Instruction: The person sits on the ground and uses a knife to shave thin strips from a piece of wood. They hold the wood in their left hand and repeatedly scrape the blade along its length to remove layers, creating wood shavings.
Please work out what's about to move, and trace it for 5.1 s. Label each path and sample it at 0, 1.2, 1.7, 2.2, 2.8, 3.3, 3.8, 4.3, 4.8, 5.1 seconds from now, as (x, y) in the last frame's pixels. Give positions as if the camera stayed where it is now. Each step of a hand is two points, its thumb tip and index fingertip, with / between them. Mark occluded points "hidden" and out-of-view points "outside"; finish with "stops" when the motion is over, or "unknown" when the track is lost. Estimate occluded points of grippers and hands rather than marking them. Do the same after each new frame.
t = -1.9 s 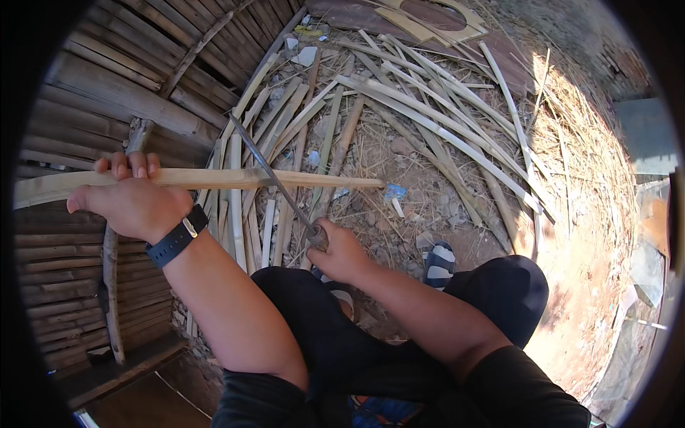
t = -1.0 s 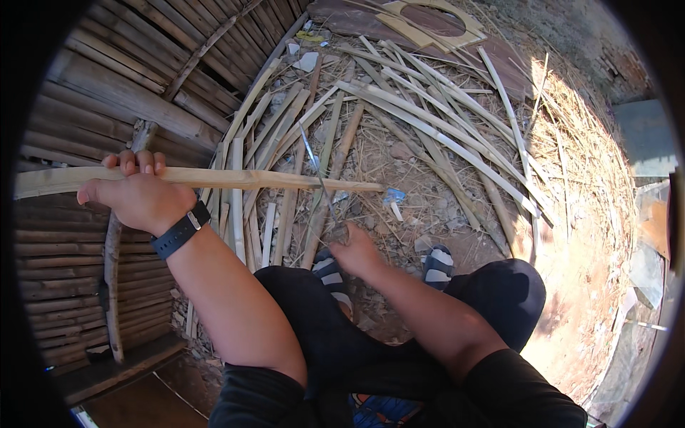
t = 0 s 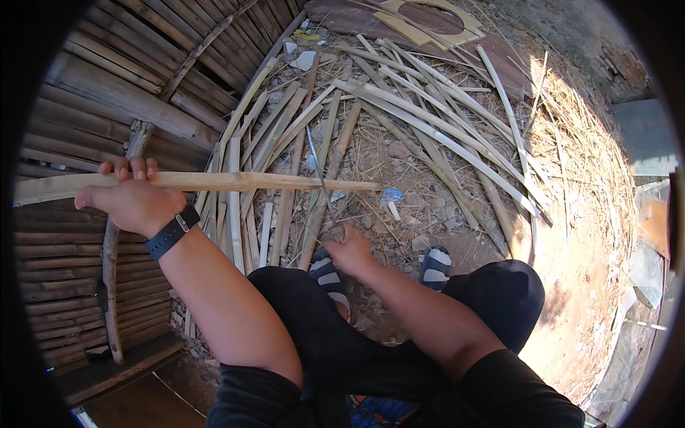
long pale bamboo strip: (227, 181) (231, 178) (227, 180) (227, 177) (230, 174) (228, 172) (230, 171) (238, 170) stops
long-bladed knife: (324, 187) (339, 195) (362, 198) (346, 189) (348, 184) (333, 194) (317, 183) (301, 183) (292, 177) (371, 195)
left hand: (77, 205)/(111, 164) (79, 200)/(115, 159) (77, 206)/(112, 161) (74, 201)/(113, 155) (75, 197)/(114, 151) (74, 200)/(114, 146) (70, 201)/(114, 148) (67, 203)/(113, 145) (70, 202)/(114, 145) (63, 204)/(113, 148)
right hand: (328, 241)/(334, 232) (348, 248)/(358, 236) (360, 246)/(365, 243) (352, 249)/(357, 238) (344, 240)/(353, 227) (337, 239)/(341, 221) (329, 243)/(331, 224) (321, 242)/(326, 223) (317, 241)/(321, 224) (366, 235)/(367, 234)

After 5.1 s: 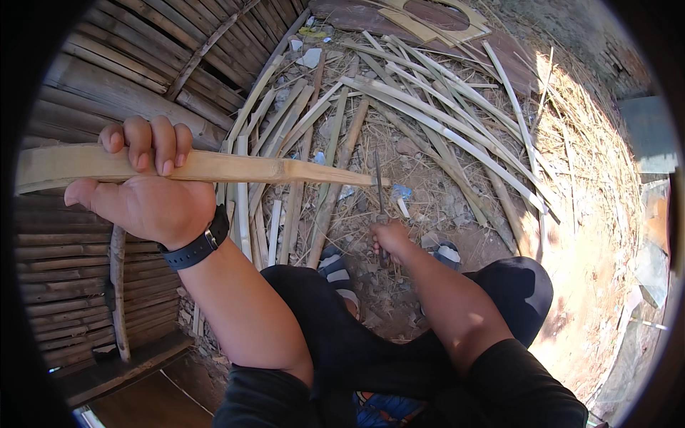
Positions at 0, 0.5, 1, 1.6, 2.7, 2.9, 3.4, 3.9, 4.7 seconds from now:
long pale bamboo strip: (248, 169) (245, 182) (231, 189) (230, 185) (230, 181) (227, 189) (230, 188) (242, 182) (233, 178)
long-bladed knife: (380, 193) (366, 189) (376, 200) (366, 199) (340, 177) (327, 179) (338, 181) (371, 189) (349, 168)
left hand: (68, 207)/(120, 149) (54, 208)/(100, 180) (73, 213)/(108, 169) (75, 209)/(110, 168) (61, 203)/(108, 174) (61, 216)/(103, 192) (63, 213)/(102, 193) (60, 203)/(104, 185) (59, 199)/(109, 170)
right hand: (375, 233)/(376, 232) (361, 238)/(366, 231) (368, 244)/(374, 244) (375, 243)/(385, 239) (357, 225)/(351, 219) (354, 230)/(352, 222) (352, 233)/(354, 229) (366, 232)/(368, 229) (355, 219)/(357, 212)

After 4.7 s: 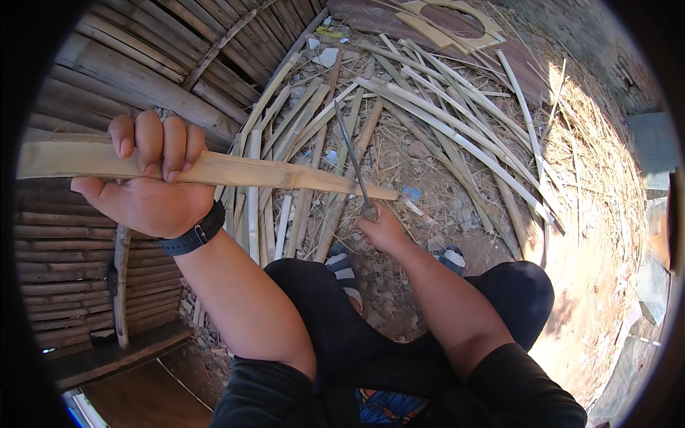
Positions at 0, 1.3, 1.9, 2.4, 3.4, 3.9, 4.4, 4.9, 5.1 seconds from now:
long-bladed knife: (356, 169) (313, 174) (262, 182) (286, 182) (299, 174) (350, 178) (329, 189) (354, 186) (334, 177)
left hand: (71, 183)/(126, 157) (79, 188)/(126, 141) (84, 187)/(127, 149) (84, 189)/(128, 151) (82, 184)/(127, 142) (76, 176)/(132, 124) (87, 186)/(126, 147) (85, 187)/(127, 147) (81, 183)/(128, 138)
right hand: (361, 220)/(363, 213) (332, 236)/(333, 223) (310, 254)/(311, 229) (317, 251)/(318, 228) (325, 243)/(329, 222) (348, 232)/(352, 224) (341, 248)/(344, 232) (355, 235)/(358, 226) (339, 233)/(342, 220)

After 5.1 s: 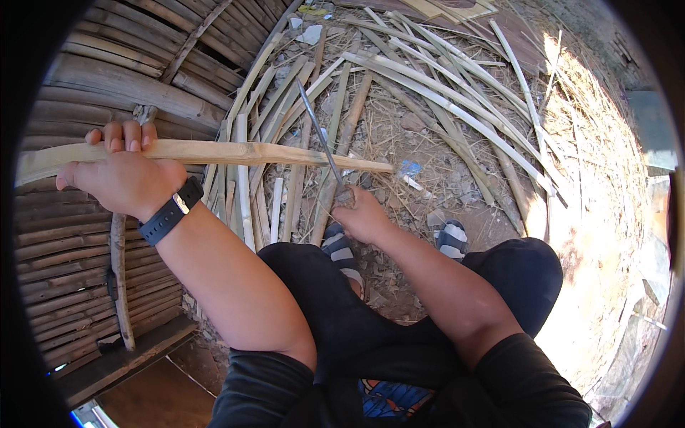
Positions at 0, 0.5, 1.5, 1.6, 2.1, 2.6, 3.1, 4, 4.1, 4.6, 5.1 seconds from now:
long pale bamboo strip: (227, 153) (221, 163) (231, 155) (225, 159) (229, 151) (222, 149) (218, 153) (231, 152) (235, 150) (233, 150) (194, 146)
long-bladed knife: (327, 152) (347, 166) (311, 154) (359, 162) (299, 143) (320, 149) (296, 145) (377, 169) (366, 162) (381, 173) (357, 63)
left hand: (59, 188)/(101, 134) (68, 198)/(104, 154) (60, 192)/(101, 137) (63, 194)/(102, 143) (57, 186)/(101, 132) (55, 187)/(98, 130) (52, 203)/(94, 150) (51, 176)/(90, 153) (49, 175)/(91, 152) (49, 184)/(90, 145) (48, 199)/(92, 138)
right hand: (335, 211)/(339, 197) (350, 220)/(356, 214) (329, 215)/(333, 195) (360, 213)/(363, 207) (320, 210)/(322, 203) (325, 220)/(324, 215) (327, 219)/(329, 214) (376, 212)/(376, 211) (364, 207)/(364, 206) (373, 212)/(374, 215) (333, 154)/(346, 142)

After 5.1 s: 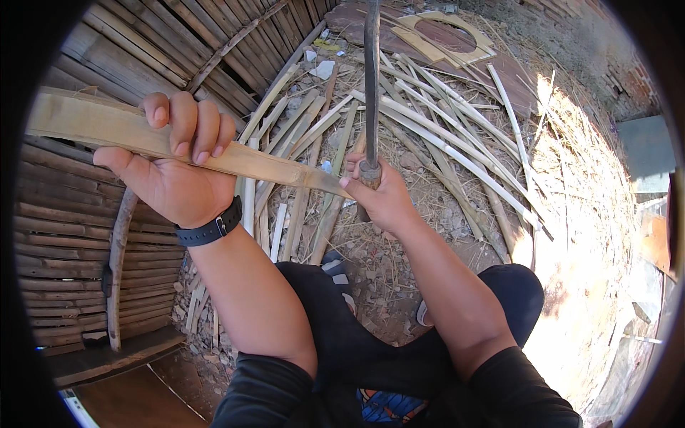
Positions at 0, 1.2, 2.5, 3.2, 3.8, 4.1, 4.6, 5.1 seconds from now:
long pale bamboo strip: (238, 159) (461, 93) (231, 141) (262, 173) (261, 169) (271, 167) (277, 165) (264, 168)
long-bladed knife: (371, 107) (547, 78) (455, 160) (307, 176) (356, 176) (307, 171) (300, 170) (305, 176)
left hand: (93, 168)/(158, 127) (322, 127)/(341, 136) (108, 132)/(167, 114) (68, 206)/(146, 175) (81, 176)/(135, 176) (78, 168)/(135, 172) (91, 134)/(140, 154) (96, 137)/(137, 154)
right hand: (344, 184)/(356, 175) (506, 58)/(506, 56) (444, 149)/(436, 155) (340, 241)/(352, 223) (364, 231)/(369, 221) (340, 233)/(346, 217) (331, 237)/(334, 217) (334, 241)/(338, 222)

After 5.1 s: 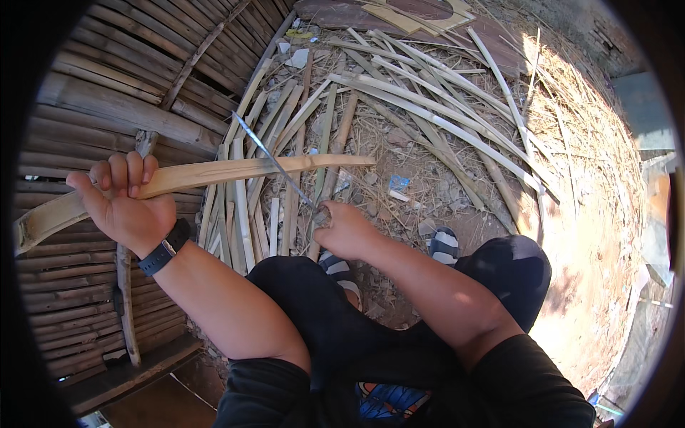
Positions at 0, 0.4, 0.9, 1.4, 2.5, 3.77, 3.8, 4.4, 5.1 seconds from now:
long-bladed knife: (280, 169) (298, 169) (310, 163) (311, 165) (316, 167) (321, 168) (323, 168) (324, 171) (296, 174)
right hand: (319, 231)/(322, 210) (328, 222)/(333, 207) (337, 219)/(341, 206) (340, 217)/(341, 206) (348, 221)/(357, 204) (341, 220)/(351, 202) (340, 221)/(350, 203) (342, 219)/(351, 202) (327, 229)/(335, 210)

